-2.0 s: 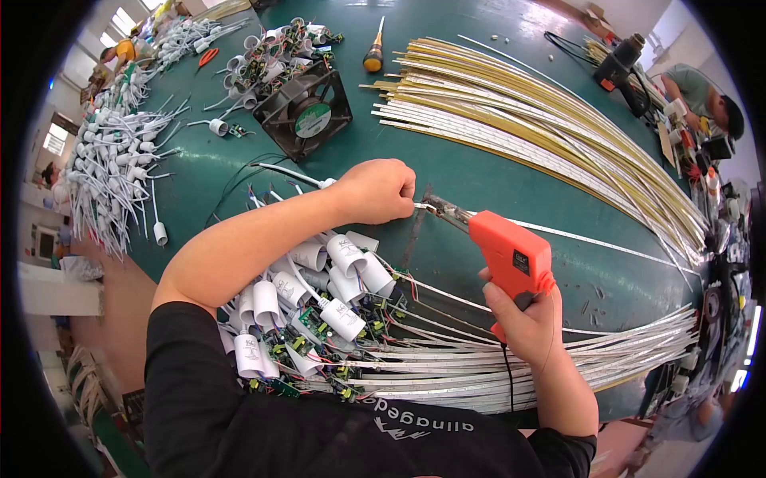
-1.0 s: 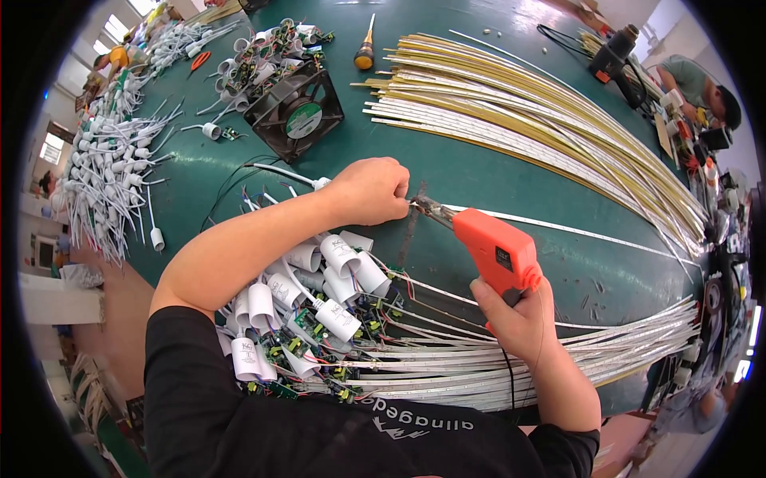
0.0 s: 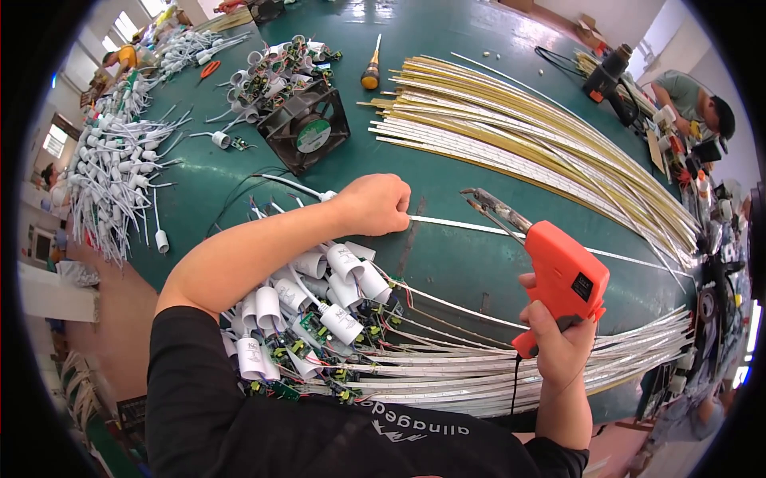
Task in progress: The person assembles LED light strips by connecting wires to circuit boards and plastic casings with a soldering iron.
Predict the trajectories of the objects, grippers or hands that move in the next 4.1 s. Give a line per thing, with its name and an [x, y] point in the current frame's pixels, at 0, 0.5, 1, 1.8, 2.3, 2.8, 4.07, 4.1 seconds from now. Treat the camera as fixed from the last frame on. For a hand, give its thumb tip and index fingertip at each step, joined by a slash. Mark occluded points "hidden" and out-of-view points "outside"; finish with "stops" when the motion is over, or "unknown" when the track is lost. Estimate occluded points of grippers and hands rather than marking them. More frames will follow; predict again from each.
orange soldering gun: [564, 268] [580, 281] [592, 288] [664, 314] [691, 331] [686, 321] [698, 348] [700, 355]
white LED strip: [592, 251] [587, 248] [579, 245] [486, 281] [501, 307] stops
white LED strip: hidden hidden hidden hidden hidden [589, 152] [692, 161] [675, 153]
white casing with wired circuit board: [328, 196] [331, 194] [329, 217] [328, 267] hidden hidden hidden hidden
left hand: [399, 220]/[393, 214] [400, 220]/[394, 215] [395, 218]/[390, 211] [278, 289]/[283, 279] [439, 228]/[445, 212] [533, 142]/[533, 142] [578, 110]/[570, 113] [582, 107]/[574, 110]
right hand: [532, 309]/[542, 270] [549, 315]/[566, 273] [560, 321]/[578, 280] [629, 337]/[650, 301] [668, 345]/[682, 310] [662, 332]/[677, 304] [676, 353]/[691, 326] [679, 361]/[695, 333]

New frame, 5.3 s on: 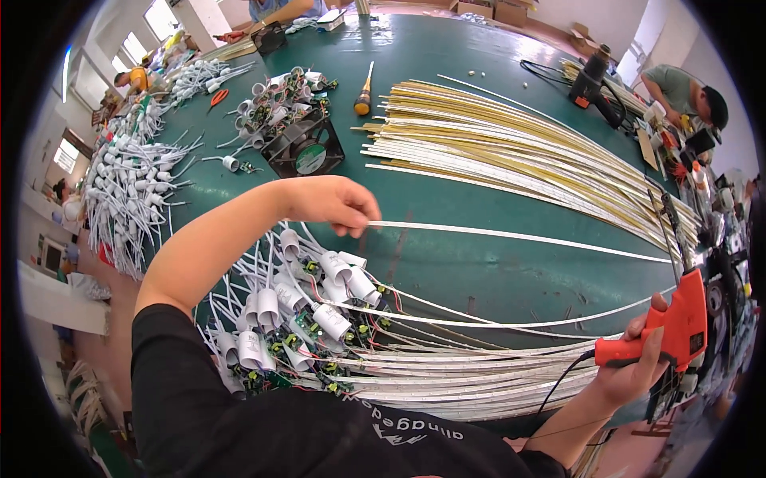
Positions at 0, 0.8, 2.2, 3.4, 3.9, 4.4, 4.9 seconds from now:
orange soldering gun: [682, 320] [675, 311] [664, 306] [610, 284] [515, 267] [482, 266] [475, 269]
white LED strip: [539, 238] [525, 245] [512, 261] [512, 261] [571, 266] [544, 261] [542, 260]
white casing with wired circuit board: [231, 164] [231, 164] [249, 169] hidden [321, 218] stops
left hand: [364, 225]/[370, 228] [362, 225]/[370, 228] [252, 175]/[257, 165] [380, 230]/[378, 228] [388, 239]/[385, 237] stops
right hand: [663, 331]/[673, 298] [653, 323]/[664, 291] [643, 312]/[655, 286] [582, 310]/[593, 276] [491, 306]/[499, 267] [465, 300]/[467, 284] [455, 303]/[463, 289]

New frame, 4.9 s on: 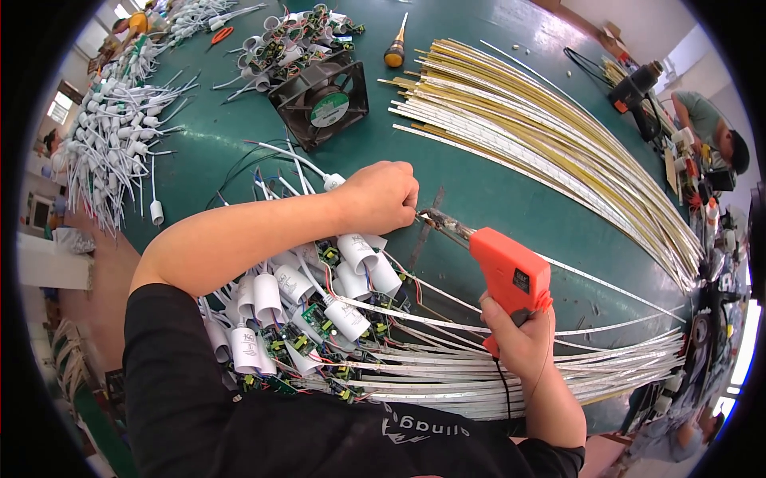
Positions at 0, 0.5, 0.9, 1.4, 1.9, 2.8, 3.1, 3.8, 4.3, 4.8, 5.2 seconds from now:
orange soldering gun: [510, 270] [523, 268] [547, 271] [544, 273] [540, 273] [510, 266] [505, 267] [541, 272] stops
white LED strip: [574, 270] [580, 273] [595, 280] [590, 278] [588, 276] [575, 270] [573, 269] [588, 277] stops
left hand: [407, 213]/[401, 210] [407, 213]/[401, 213] [407, 213]/[401, 213] [403, 211]/[398, 210] [405, 213]/[403, 207] [407, 212]/[401, 209] [408, 212]/[402, 210] [406, 210]/[401, 208] [406, 210]/[400, 208] [390, 219]/[415, 211] [391, 210]/[409, 217]
right hand: [484, 306]/[493, 290] [494, 306]/[499, 279] [516, 306]/[529, 268] [516, 310]/[523, 275] [515, 310]/[522, 272] [485, 303]/[494, 276] [482, 303]/[493, 276] [511, 309]/[525, 272] [517, 309]/[524, 276] stops

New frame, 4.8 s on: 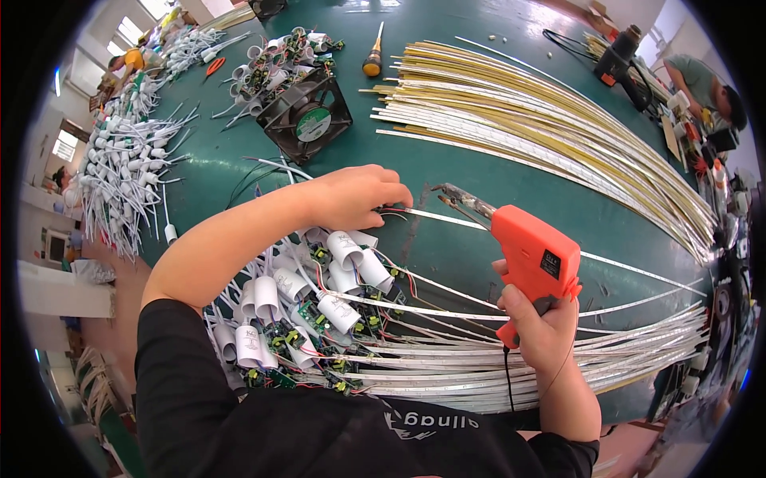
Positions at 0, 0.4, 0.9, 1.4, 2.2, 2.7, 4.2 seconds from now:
orange soldering gun: [534, 251] [534, 251] [529, 252] [544, 249] [527, 250] [504, 251] [628, 278]
white LED strip: [586, 255] [586, 254] [581, 251] [585, 252] [583, 253] [580, 251] [571, 246]
left hand: [380, 219]/[403, 208] [380, 211]/[399, 215] [398, 218]/[399, 215] [406, 216]/[408, 211] [406, 204]/[402, 205] stops
right hand: [507, 291]/[517, 254] [508, 292]/[515, 255] [501, 293]/[511, 254] [513, 289]/[524, 251] [499, 289]/[511, 251] [486, 288]/[492, 262] [597, 308]/[612, 267]

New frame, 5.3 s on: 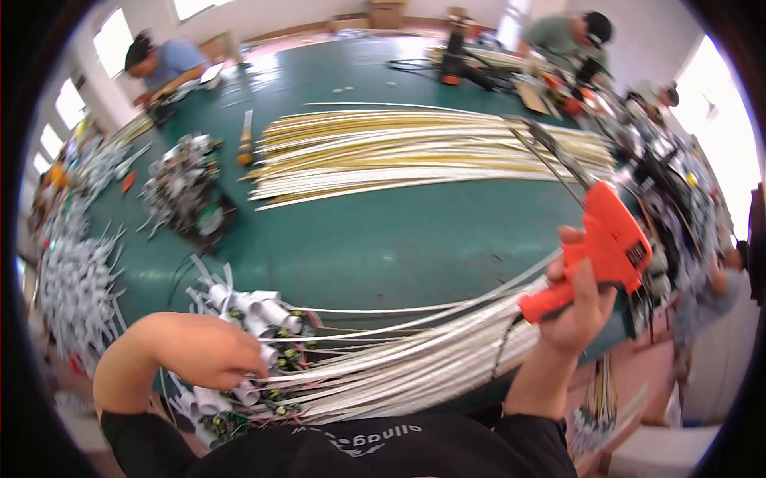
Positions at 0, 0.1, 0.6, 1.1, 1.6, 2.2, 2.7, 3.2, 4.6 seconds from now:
orange soldering gun: [612, 237] [594, 230] [581, 227] [584, 226] [592, 225] [579, 221] [557, 217] [548, 216] [548, 219]
white LED strip: [431, 347] [422, 334] stops
white LED strip: [431, 180] [431, 180] [434, 189] [428, 214] [450, 225] [446, 225] [427, 228] stops
white casing with wired circuit board: [233, 313] [215, 301] [218, 336] stops
white casing with wired circuit board: hidden hidden hidden hidden hidden hidden hidden [141, 222] [209, 301]
left hand: [247, 384]/[265, 379] [248, 392]/[264, 379] [268, 223]/[263, 215] [261, 260]/[256, 260] [294, 258]/[288, 261] [308, 257]/[293, 248] [143, 180]/[143, 168] [165, 229]/[160, 197] [215, 269]/[220, 262]
right hand: [584, 262]/[590, 222] [571, 261]/[576, 221] [557, 251]/[563, 216] [559, 249]/[562, 220] [570, 247]/[573, 214] [562, 241]/[561, 215] [536, 238]/[543, 204] [528, 235]/[535, 205] [531, 247]/[533, 217]

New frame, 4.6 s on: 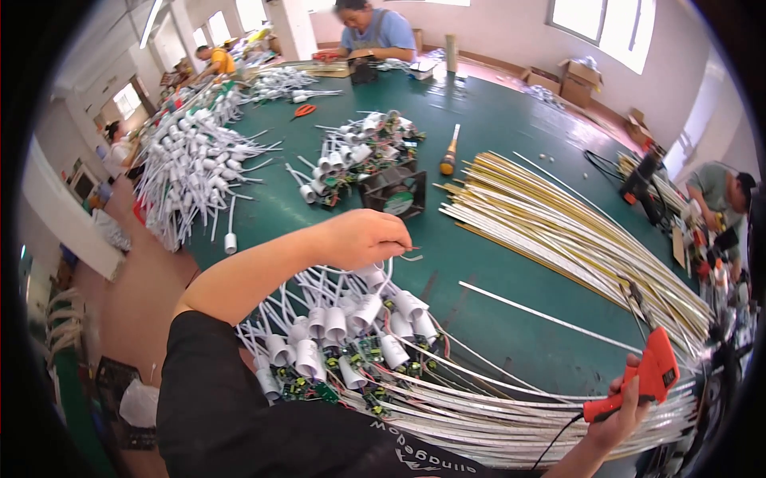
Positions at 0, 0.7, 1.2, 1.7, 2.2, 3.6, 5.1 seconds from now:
orange soldering gun: [656, 366] [613, 352] [555, 329] [526, 322] [518, 323] [521, 323] [544, 326]
white LED strip: [563, 323] [577, 329] [604, 338] [583, 334] [581, 332] [580, 332] [596, 334]
left hand: [399, 253]/[405, 249] [453, 284]/[447, 286] [449, 282]/[442, 281] stops
right hand: [636, 381]/[646, 359] [589, 371]/[603, 346] [532, 356]/[544, 326] [505, 347]/[511, 329] [499, 349]/[505, 339] [502, 349]/[509, 334] [518, 353]/[527, 330]

